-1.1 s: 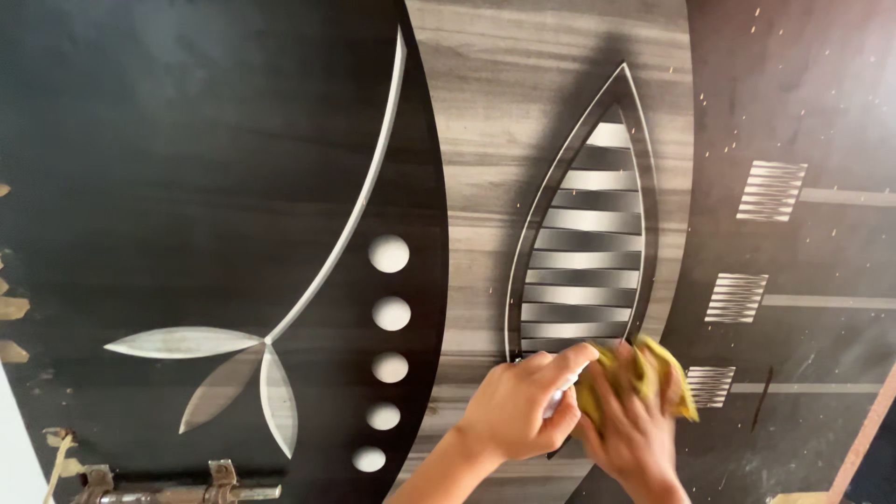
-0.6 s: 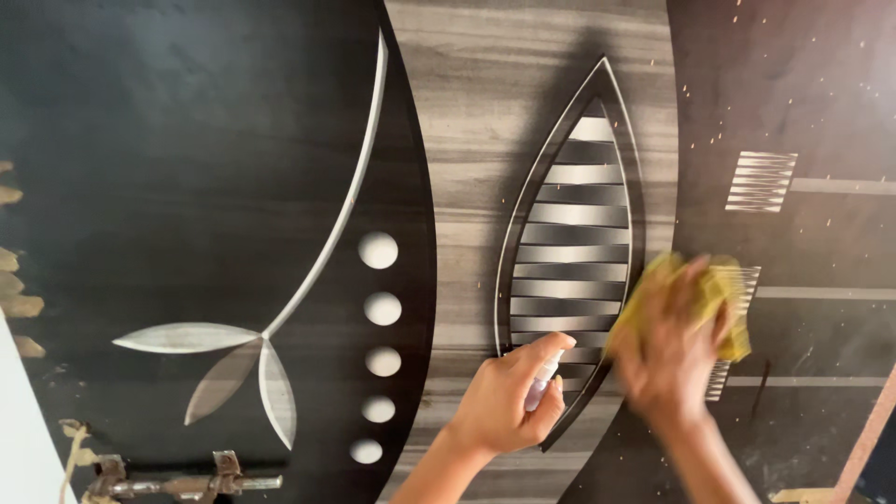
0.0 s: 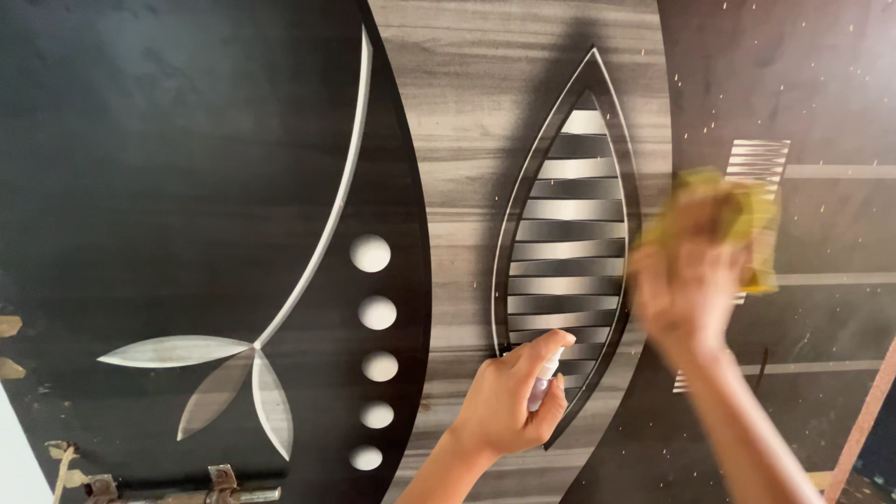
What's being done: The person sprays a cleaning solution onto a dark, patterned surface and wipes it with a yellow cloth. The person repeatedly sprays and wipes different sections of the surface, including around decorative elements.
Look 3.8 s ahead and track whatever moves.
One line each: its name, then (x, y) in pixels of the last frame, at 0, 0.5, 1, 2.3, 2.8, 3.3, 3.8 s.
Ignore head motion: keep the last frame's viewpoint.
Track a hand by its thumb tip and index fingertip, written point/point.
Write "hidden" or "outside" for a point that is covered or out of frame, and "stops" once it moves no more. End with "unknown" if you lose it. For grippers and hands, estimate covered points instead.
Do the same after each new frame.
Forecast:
small clear spray bottle: (542, 381) (538, 378) (562, 387) (643, 308) (650, 308) (637, 329) (515, 334)
yellow cloth: (710, 234) (765, 265) (696, 194) (790, 176) (811, 346) (699, 365) (640, 335)
left hand: (557, 381)/(563, 334) (553, 378)/(556, 335) (571, 382)/(587, 337) (668, 316)/(671, 259) (675, 315)/(674, 257) (647, 345)/(668, 289) (538, 342)/(541, 289)
right hand: (645, 250)/(695, 196) (708, 258)/(779, 212) (630, 225)/(671, 155) (720, 189)/(781, 127) (754, 333)/(819, 298) (642, 381)/(682, 329) (580, 365)/(609, 309)

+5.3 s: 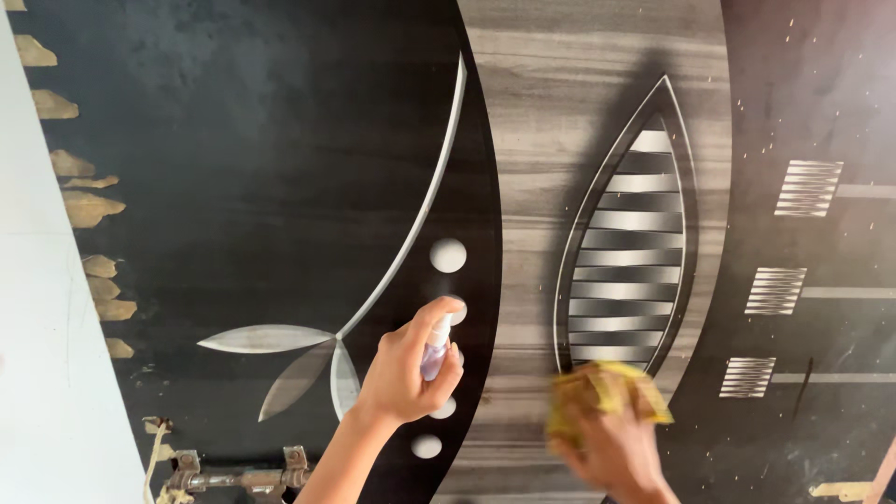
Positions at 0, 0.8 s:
small clear spray bottle: (435, 347) (521, 332)
yellow cloth: (606, 402) (735, 242)
left hand: (453, 351)/(452, 303) (540, 340)/(543, 288)
right hand: (557, 442)/(562, 387) (667, 267)/(710, 204)

